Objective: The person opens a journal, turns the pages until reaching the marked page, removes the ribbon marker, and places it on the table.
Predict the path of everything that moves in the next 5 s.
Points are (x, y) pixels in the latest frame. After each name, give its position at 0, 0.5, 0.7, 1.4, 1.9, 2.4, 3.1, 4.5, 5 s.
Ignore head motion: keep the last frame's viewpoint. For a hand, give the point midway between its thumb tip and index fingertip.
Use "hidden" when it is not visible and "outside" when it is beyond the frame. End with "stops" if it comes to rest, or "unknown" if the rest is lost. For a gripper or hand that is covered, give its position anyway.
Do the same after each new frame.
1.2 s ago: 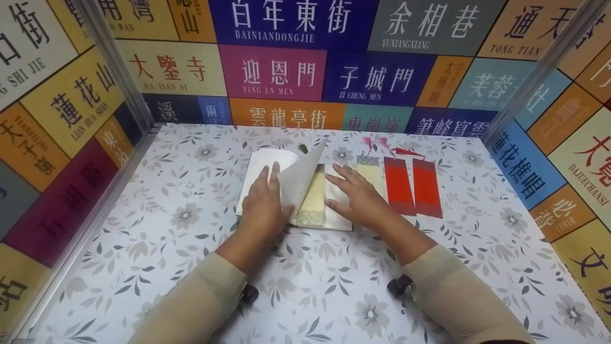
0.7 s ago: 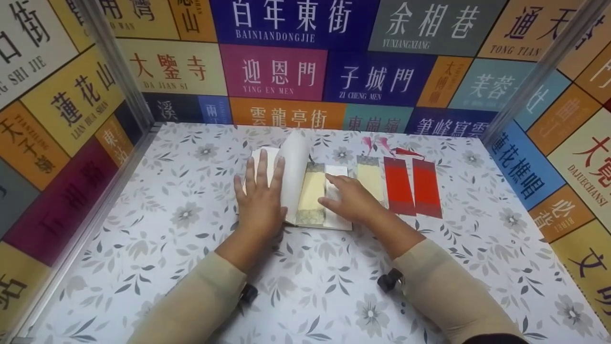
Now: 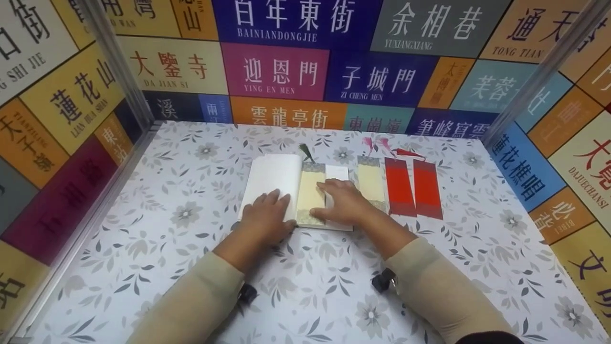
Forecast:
cream bookmark with green tassel: (311, 194) (313, 195) (323, 195) (341, 197) (341, 196) (339, 193) (365, 183) (457, 192) (454, 193)
right hand: (321, 192) (317, 200) (326, 201) (345, 202) (348, 193) (354, 184) (382, 170) (478, 184) unknown

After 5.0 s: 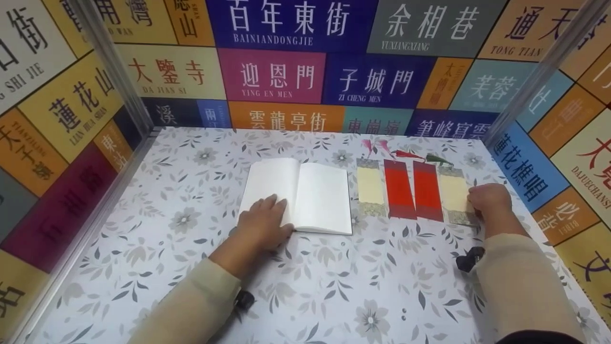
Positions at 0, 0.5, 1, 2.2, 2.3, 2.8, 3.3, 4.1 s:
black journal with white pages: (296, 196) (297, 194) (297, 193) (305, 191) (305, 191) (311, 192) (314, 192) (321, 192)
left hand: (295, 207) (277, 202) (267, 202) (282, 182) (286, 181) (299, 182) (307, 190) (312, 201)

